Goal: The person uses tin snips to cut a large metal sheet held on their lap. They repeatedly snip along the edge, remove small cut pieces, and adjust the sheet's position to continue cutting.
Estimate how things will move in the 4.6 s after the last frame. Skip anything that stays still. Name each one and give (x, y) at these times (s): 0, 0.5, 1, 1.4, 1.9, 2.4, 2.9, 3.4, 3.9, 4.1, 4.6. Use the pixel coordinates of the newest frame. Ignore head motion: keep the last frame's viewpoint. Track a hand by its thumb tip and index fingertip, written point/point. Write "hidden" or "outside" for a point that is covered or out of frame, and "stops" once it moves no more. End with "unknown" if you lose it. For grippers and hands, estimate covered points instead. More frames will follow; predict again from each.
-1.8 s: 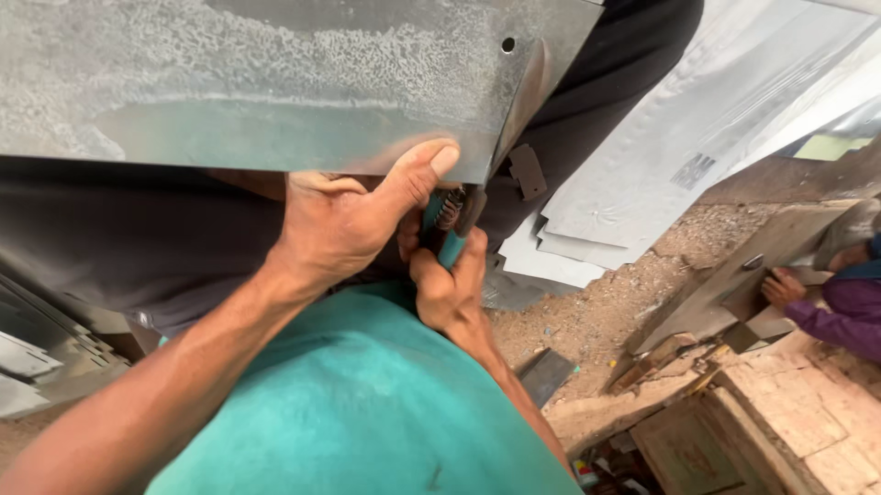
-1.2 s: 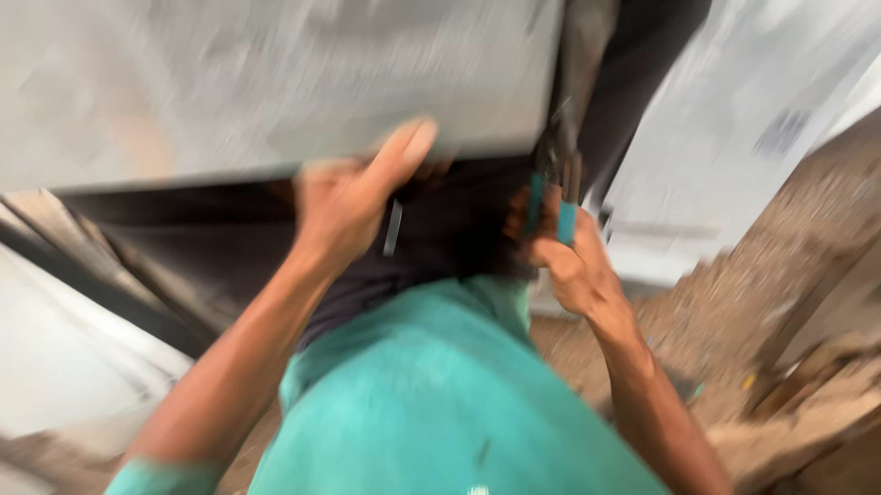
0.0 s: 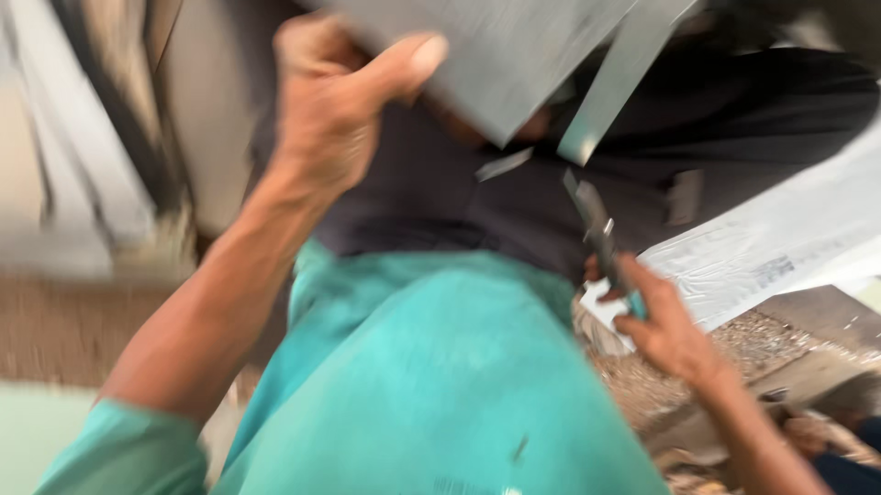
tin snips with teal handles: (600, 241) (581, 168) (555, 159) (584, 212) (600, 242) (630, 212) (615, 196) (631, 239) (649, 183) (643, 191) (679, 181)
large mottled galvanized sheet: (502, 48) (514, 59) (489, 51) (478, 48) (410, 26) outside outside outside (590, 34) (571, 33) outside
wide cut metal strip: (619, 80) (636, 69) (619, 89) (607, 87) (558, 74) stops
left hand: (485, 57)/(466, 53) (479, 137)/(461, 82) (480, 145)/(463, 62) (419, 110)/(393, 59) (580, 44)/(595, 2) (565, 76)/(573, 73) (712, 111)/(683, 137) outside (615, 71)/(616, 70) (611, 75)/(608, 69) (685, 52)/(689, 34)
right hand: (621, 319)/(591, 262) (643, 272)/(586, 206) (606, 240)/(598, 235) (607, 280)/(602, 279) (578, 301)/(571, 303) (580, 296)/(564, 253) (569, 270)/(562, 245) (592, 302)/(581, 283) (656, 292)/(628, 246) (661, 292)/(634, 247) (623, 275)/(605, 219)

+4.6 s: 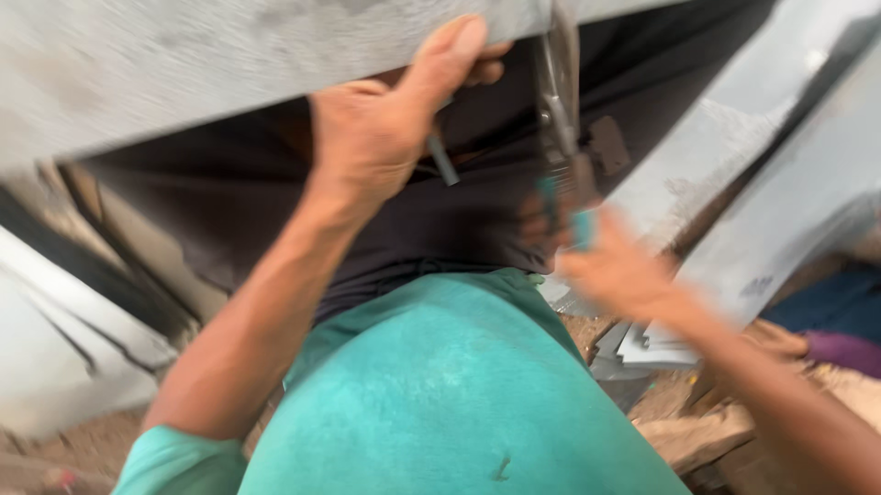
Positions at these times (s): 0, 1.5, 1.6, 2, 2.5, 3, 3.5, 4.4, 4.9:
tin snips with teal handles: (564, 138) (598, 178) (579, 184) (386, 177) (326, 161) (413, 137) (424, 154) (534, 261) (536, 291)
large mottled galvanized sheet: (234, 55) hidden (301, 2) (134, 147) (158, 131) (138, 135) (154, 134) (129, 132) (121, 150)
right hand: (540, 254)/(513, 199) (561, 230)/(552, 219) (558, 230)/(547, 221) (515, 228)/(480, 196) (488, 199)/(459, 173) (483, 240)/(466, 201) (424, 253)/(419, 241) (535, 235)/(571, 205) (399, 155)/(393, 101)

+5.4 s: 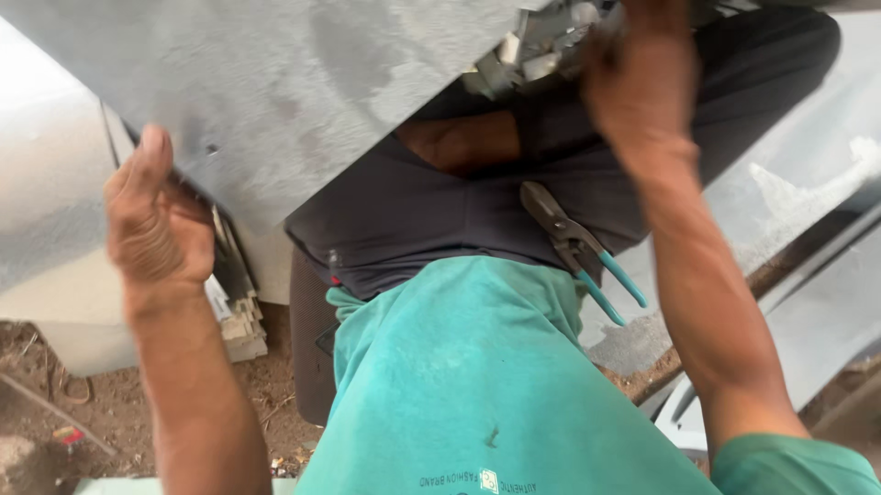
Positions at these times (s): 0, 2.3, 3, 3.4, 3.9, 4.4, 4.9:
tin snips with teal handles: (570, 239) (570, 239) (630, 303) (659, 233) (668, 238) (571, 193) (529, 164)
large mottled galvanized sheet: (268, 83) (521, 95) (538, 21) (522, 16) (530, 38) (502, 11) (503, 30)
left hand: (160, 142)/(151, 134) (586, 97)/(572, 129) (738, 124)/(714, 131) (693, 142)/(681, 130) (760, 137)/(748, 135) (376, 70)/(363, 61) (419, 120)/(425, 124)

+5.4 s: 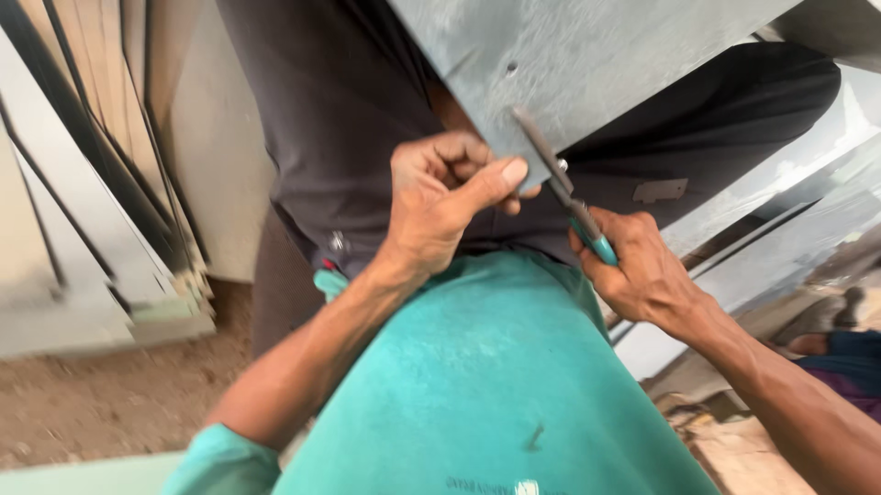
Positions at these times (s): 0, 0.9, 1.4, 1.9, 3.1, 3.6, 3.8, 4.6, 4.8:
tin snips with teal handles: (566, 190) (592, 222) (555, 143) (564, 116) (607, 239) (601, 231) (609, 228) (559, 179) (570, 174)
large mottled galvanized sheet: (564, 62) (604, 20) outside outside (638, 72) (610, 72) (612, 79) (552, 95) (552, 107)
left hand: (513, 167)/(511, 172) (432, 107)/(427, 104) (364, 112)/(377, 104) (361, 120)/(369, 118) (673, 176)/(672, 168) (654, 178)/(653, 169) (656, 180)/(656, 173) (503, 144)/(501, 125) (510, 133)/(505, 120)
right hand: (588, 253)/(583, 251) (604, 264)/(597, 262) (612, 219)/(570, 184) (632, 170)/(606, 156) (574, 306)/(568, 246) (563, 280)/(554, 250) (571, 274)/(562, 246) (575, 240)/(559, 223) (594, 240)/(578, 224)

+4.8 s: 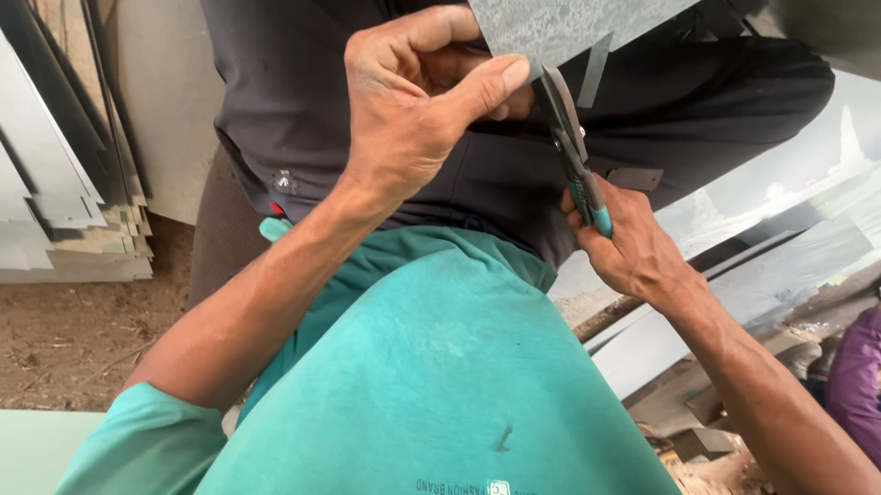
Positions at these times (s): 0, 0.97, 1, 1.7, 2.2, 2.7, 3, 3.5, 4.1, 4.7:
tin snips with teal handles: (573, 151) (542, 223) stops
large mottled galvanized sheet: (564, 28) outside outside outside hidden hidden hidden hidden hidden hidden
small dark notched metal template: (635, 179) (635, 179) (635, 179) (635, 179) (635, 179) (635, 179) (635, 179) (777, 198) (801, 239) (799, 186)
left hand: (510, 65)/(507, 51) outside outside unknown
right hand: (591, 232)/(574, 213) (568, 222)/(568, 212) (571, 218)/(568, 205) outside (675, 303)/(672, 299) (856, 238)/(849, 229) (672, 206)/(699, 186) (744, 196)/(760, 193) (792, 230)/(786, 217) (765, 165)/(787, 164)

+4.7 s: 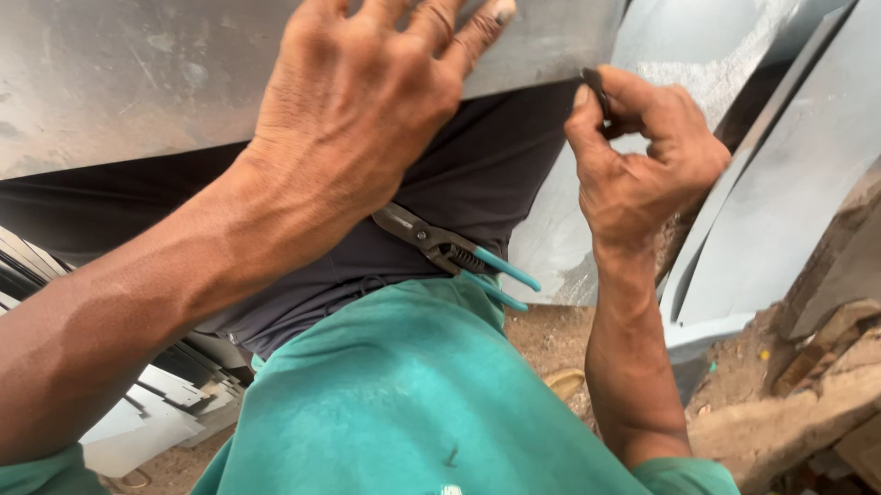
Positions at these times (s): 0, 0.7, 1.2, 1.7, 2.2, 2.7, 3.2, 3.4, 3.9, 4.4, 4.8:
tin snips with teal handles: (443, 247) (443, 247) (441, 242) (395, 243) (348, 229) (443, 206) (445, 205) (447, 196) (434, 177) (462, 141) (517, 190)
large smooth gray metal sheet: (220, 76) (185, 77) (177, 161) (172, 223) (221, 233) (209, 164) (252, 129) (258, 128) (251, 108) (237, 107) (225, 80)
small dark notched metal template: (599, 96) (626, 90) (499, 143) stops
left hand: (396, 80)/(484, 10) (416, 60)/outside unknown
right hand: (573, 84)/(590, 69) (600, 67)/(605, 50) (509, 269)/(516, 249) (505, 270)/(468, 233) (475, 246)/(453, 223) (482, 284)/(456, 229) (431, 299)/(413, 243) (437, 280)/(422, 263) (434, 249)/(422, 227) (453, 206)/(453, 200) (486, 268)/(467, 209)

